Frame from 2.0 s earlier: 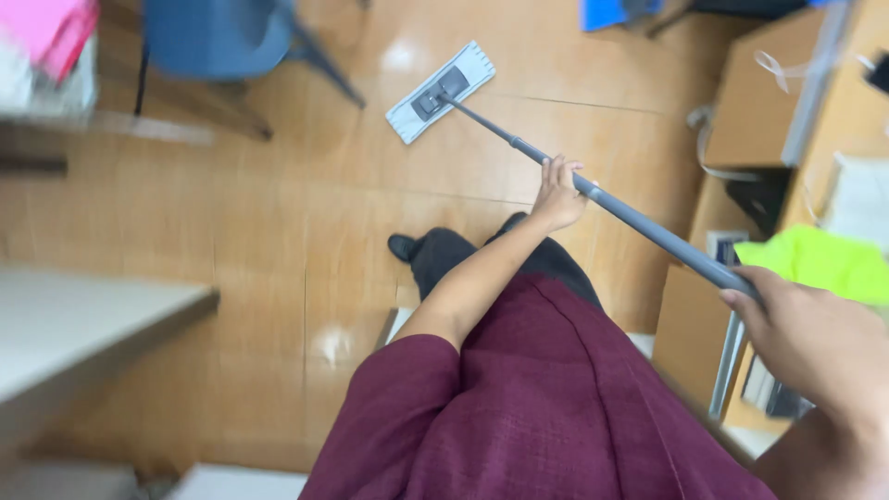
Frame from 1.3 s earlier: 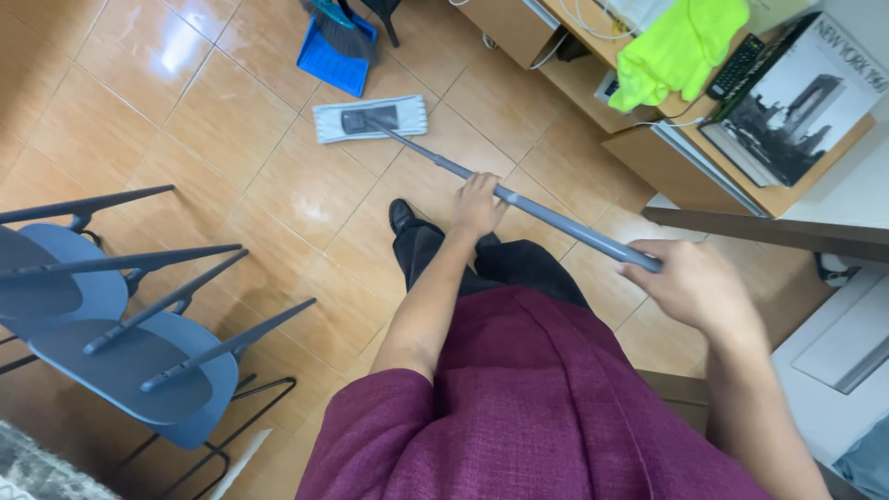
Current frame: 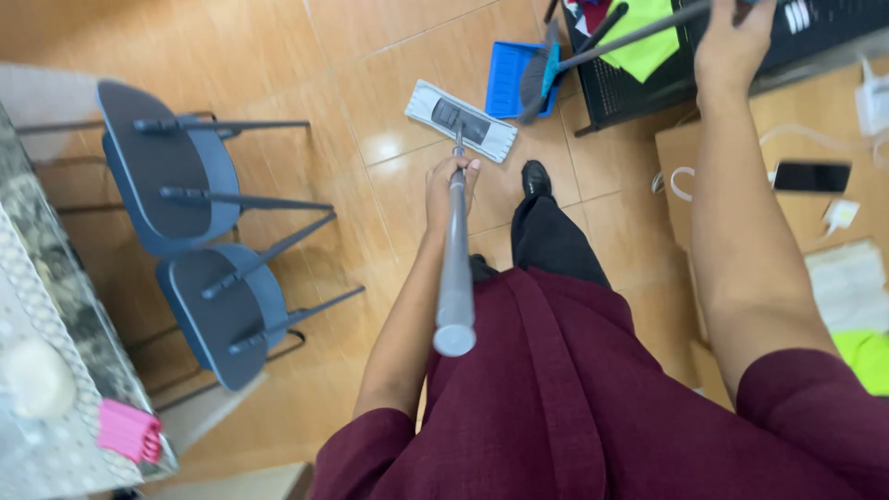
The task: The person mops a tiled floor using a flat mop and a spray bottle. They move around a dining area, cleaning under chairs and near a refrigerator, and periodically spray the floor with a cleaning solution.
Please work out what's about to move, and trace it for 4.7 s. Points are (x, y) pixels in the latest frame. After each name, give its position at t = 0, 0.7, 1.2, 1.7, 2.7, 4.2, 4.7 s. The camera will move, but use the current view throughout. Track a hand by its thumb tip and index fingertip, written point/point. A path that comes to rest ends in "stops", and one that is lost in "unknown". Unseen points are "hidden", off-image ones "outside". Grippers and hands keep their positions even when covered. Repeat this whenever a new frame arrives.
flat mop with gray handle: (457, 201) (475, 134) (481, 122) (452, 137) (484, 256) (478, 479) (451, 316)
light blue spray bottle: hidden outside outside outside (480, 199) (532, 364) (655, 244)
teal and gray broom: (639, 35) outside outside stops
left hand: (477, 167)/(469, 172) (492, 106)/(486, 114) (501, 97)/(492, 105) (464, 107)/(452, 113) (462, 224)/(469, 222) (468, 455)/(481, 469) (453, 291)/(456, 302)
right hand: (713, 0)/outside outside outside unknown

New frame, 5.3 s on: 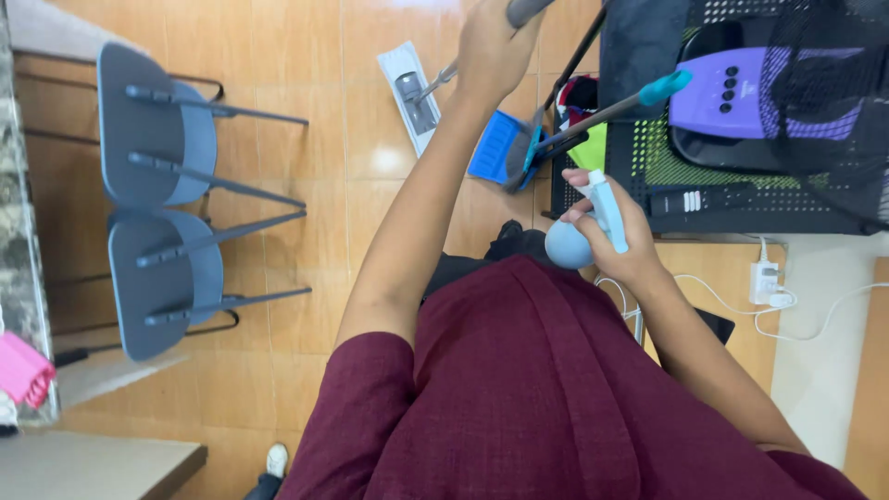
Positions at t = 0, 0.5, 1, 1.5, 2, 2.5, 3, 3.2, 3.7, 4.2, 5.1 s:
flat mop with gray handle: (451, 72) outside (601, 37) (560, 137) (493, 53) (471, 38) (439, 172) (399, 267) (311, 478) outside outside
light blue spray bottle: (581, 231) (585, 153) (549, 156) (512, 234) (523, 98) (453, 16) (396, 186) (340, 303) outside outside outside
teal and gray broom: (597, 118) (597, 118) (597, 118) (550, 150) (504, 133) (492, 126) (449, 239) (409, 291) (336, 450) outside outside
left hand: (538, 4)/(527, 7) outside (610, 60)/(644, 29) (564, 142)/(597, 138) (494, 76)/(524, 67) (472, 52)/(504, 46) (426, 185)/(457, 203) (380, 281)/(400, 305) (294, 482)/outside outside outside
right hand: (577, 217)/(572, 184) (595, 139)/(609, 107) (574, 150)/(602, 145) (537, 232)/(560, 236) (518, 81)/(554, 83) (458, 1)/outside (417, 180)/(443, 197) (359, 300)/(376, 321) outside outside outside

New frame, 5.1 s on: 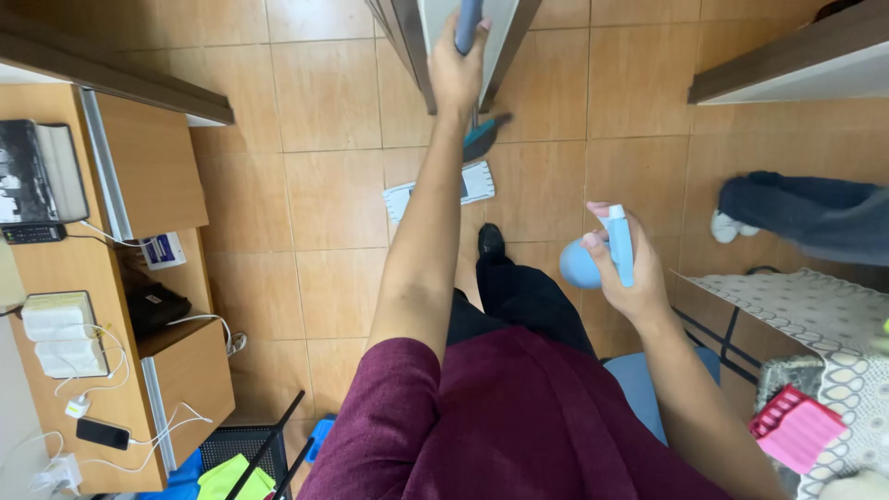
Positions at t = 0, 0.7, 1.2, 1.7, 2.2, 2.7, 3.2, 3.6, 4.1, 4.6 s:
flat mop with gray handle: (464, 42) (461, 56) (465, 101) (516, 75) (499, 86) (524, 90) (521, 84) stops
light blue spray bottle: (593, 256) (587, 243) (593, 248) (531, 87) (531, 69) (530, 79) (526, 75) (524, 72) (529, 139) (381, 401)
teal and gray broom: (475, 118) (471, 109) (473, 110) (452, 40) (430, 140) (430, 126) (435, 113) (430, 29) (443, 93) (443, 93)
left hand: (487, 22)/(470, 2) (491, 41)/(449, 17) (466, 25)/(448, 24) (462, 31)/(446, 13) (450, 26)/(439, 10) (444, 22)/(432, 9) (447, 15)/(434, 3) (460, 19)/outside (423, 91)/(391, 79) (337, 412)/(348, 402)
right hand: (588, 240)/(597, 211) (583, 222)/(589, 195) (585, 227)/(592, 201) (528, 40)/(562, 12) (533, 12)/outside (533, 23)/outside unknown

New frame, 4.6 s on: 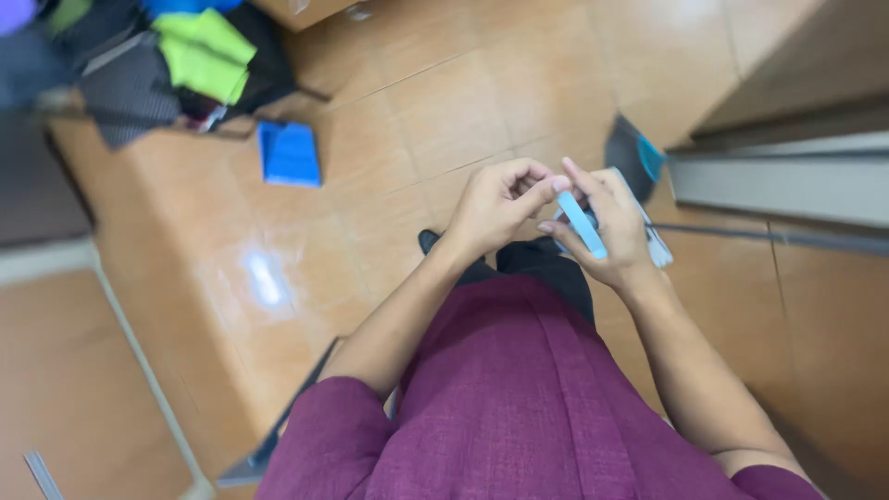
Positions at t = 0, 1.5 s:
light blue spray bottle: (581, 226) outside
left hand: (556, 183)/(554, 189) outside
right hand: (543, 227)/(564, 169) outside

